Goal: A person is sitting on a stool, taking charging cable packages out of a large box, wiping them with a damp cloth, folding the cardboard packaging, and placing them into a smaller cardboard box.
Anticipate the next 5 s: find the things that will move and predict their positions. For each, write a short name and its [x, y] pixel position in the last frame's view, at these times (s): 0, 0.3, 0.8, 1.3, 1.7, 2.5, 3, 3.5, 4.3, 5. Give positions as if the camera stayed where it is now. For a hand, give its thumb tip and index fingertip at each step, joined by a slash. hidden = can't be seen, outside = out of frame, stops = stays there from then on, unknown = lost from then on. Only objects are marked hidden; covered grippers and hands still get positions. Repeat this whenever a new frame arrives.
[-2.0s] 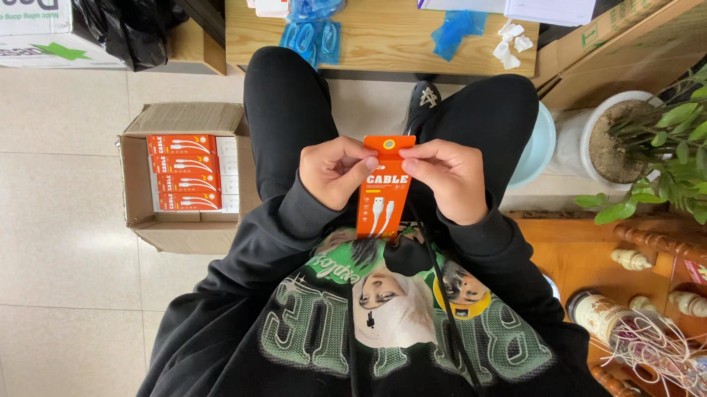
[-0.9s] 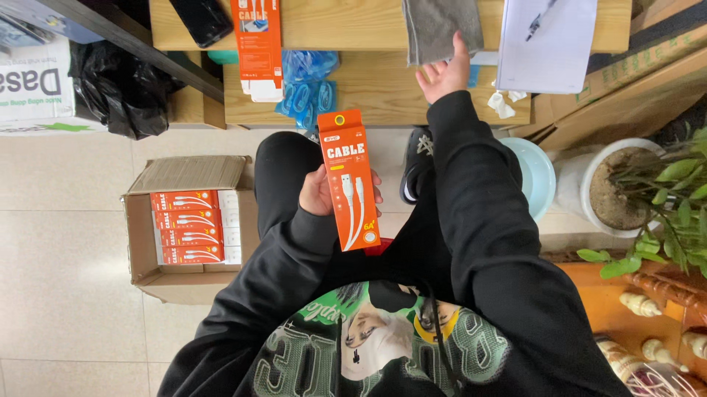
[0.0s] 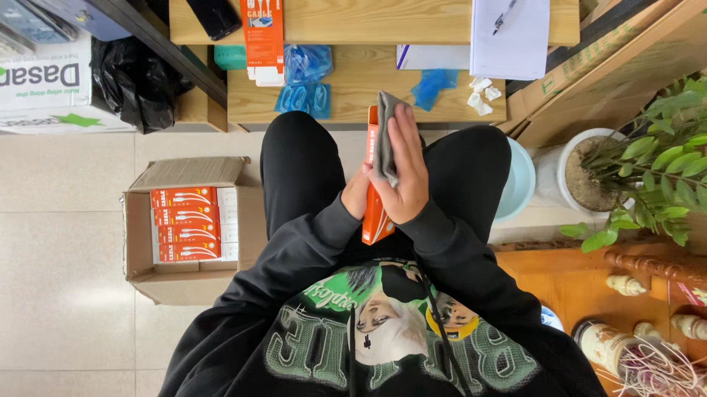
orange cable package: [374, 176] [376, 168] [341, 116] [342, 115] [388, 164] [369, 138] [396, 195] [366, 137] [393, 189] [330, 135]
gray cloth: [386, 138] [384, 150] [362, 205] [369, 200] [391, 164] [371, 203] [422, 149] [382, 217] [438, 148] [382, 238]
left hand: [348, 146]/[370, 134] [344, 144]/[373, 147] [308, 114]/[358, 108] [319, 114]/[348, 106] [380, 158]/[395, 150] [343, 138]/[378, 134] [411, 203]/[416, 185] [345, 134]/[345, 103] [383, 175]/[391, 143] [310, 138]/[299, 114]
right hand: [370, 163]/[388, 123] [367, 192]/[360, 155] [369, 250]/[347, 223] [378, 250]/[355, 214] [384, 202]/[376, 162] [371, 243]/[359, 204] [422, 178]/[425, 132] [426, 236]/[411, 206] [444, 178]/[436, 138] [396, 264]/[378, 235]

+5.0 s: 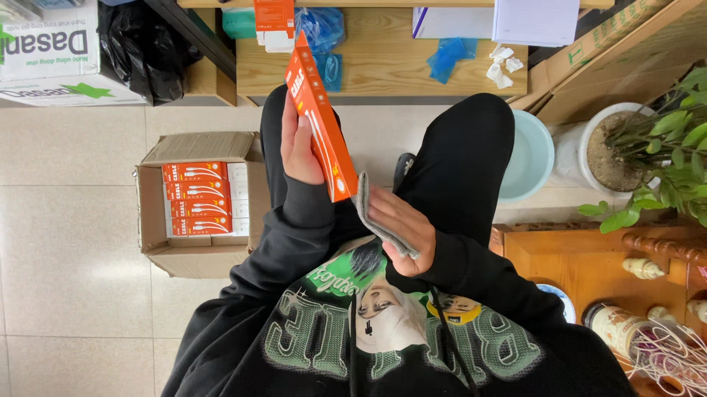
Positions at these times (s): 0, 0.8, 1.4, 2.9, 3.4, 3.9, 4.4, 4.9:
orange cable package: [320, 119] [393, 169] [388, 158] [339, 106] [383, 158] [371, 155] [321, 101] [349, 117]
gray cloth: [373, 218] [425, 144] [427, 140] [354, 214] [379, 164] [428, 141] [358, 204] [368, 191]
left hand: [300, 123]/[289, 99] [377, 162]/[369, 126] [390, 169]/[389, 144] [324, 109]/[321, 79] [365, 142]/[367, 109] [351, 138]/[349, 107] [304, 100]/[299, 67] [336, 119]/[325, 85]
right hand: [389, 243]/[370, 215] [425, 181]/[420, 138] [427, 165]/[423, 129] [380, 250]/[352, 221] [398, 205]/[373, 171] [454, 155]/[440, 130] [377, 245]/[355, 212] [382, 221]/[364, 192]

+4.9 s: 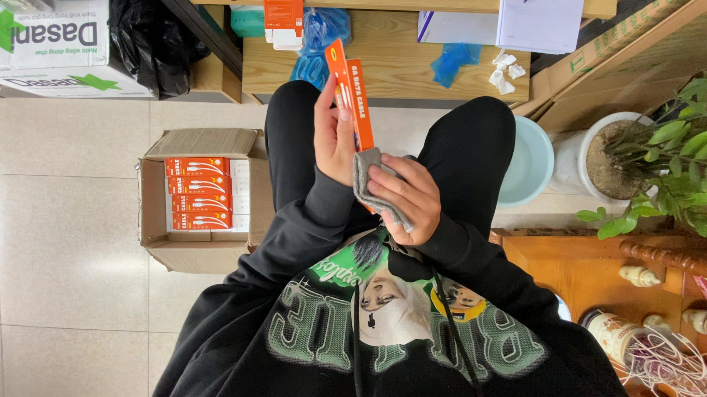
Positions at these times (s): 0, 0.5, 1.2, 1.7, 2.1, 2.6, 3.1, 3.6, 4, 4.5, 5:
orange cable package: [356, 116] [395, 172] [379, 141] [369, 142] [377, 146] [380, 152] [369, 143] [364, 135] [357, 126] [372, 147] [359, 129]
gray cloth: [373, 187] [424, 136] [445, 153] [438, 148] [440, 144] [430, 144] [429, 150] [425, 152] [433, 153] [424, 149] [425, 154]
left hand: [344, 117]/[333, 84] [389, 168]/[386, 122] [389, 159]/[399, 123] [382, 157]/[401, 126] [390, 159]/[405, 129] [398, 173]/[425, 157] [398, 163]/[419, 140] [390, 149]/[405, 125] [378, 148]/[393, 117] [399, 163]/[419, 147] [383, 145]/[398, 123]
right hand: [386, 218]/[369, 189] [435, 165]/[420, 127] [459, 158]/[435, 125] [449, 153]/[431, 121] [448, 155]/[429, 125] [435, 162]/[423, 125] [437, 155]/[423, 124] [434, 152]/[425, 138] [465, 147]/[449, 135] [433, 143]/[415, 124] [426, 157]/[421, 133]

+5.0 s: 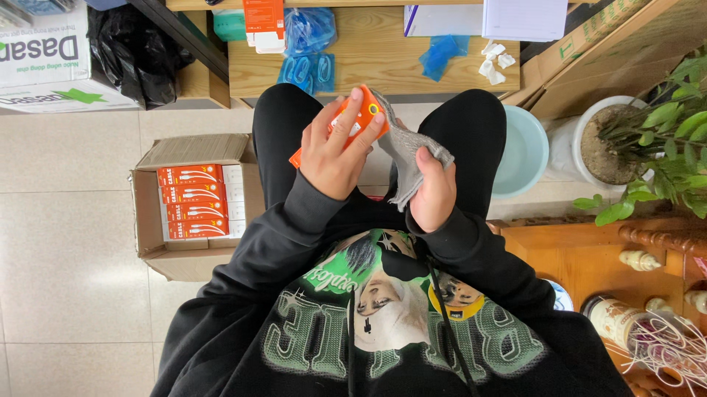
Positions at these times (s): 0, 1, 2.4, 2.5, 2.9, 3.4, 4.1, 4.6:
orange cable package: [342, 130] [363, 183] [277, 104] [275, 102] [284, 115] [301, 130] [265, 102] [303, 123]
gray cloth: [411, 152] [413, 145] [376, 186] [376, 186] [381, 183] [394, 162] [374, 179] [387, 166]
left hand: [368, 145]/[382, 122] [359, 187]/[370, 125] [224, 116]/[256, 70] [238, 118]/[265, 78] [268, 154]/[253, 85] [274, 164]/[297, 100] [242, 97]/[252, 83] [307, 118]/[270, 101]
right hand: [412, 155]/[406, 130] [435, 154]/[404, 138] [402, 174]/[374, 153] [403, 172]/[375, 152] [392, 176]/[382, 137] [404, 153]/[392, 121] [394, 166]/[377, 149] [406, 151]/[394, 136]

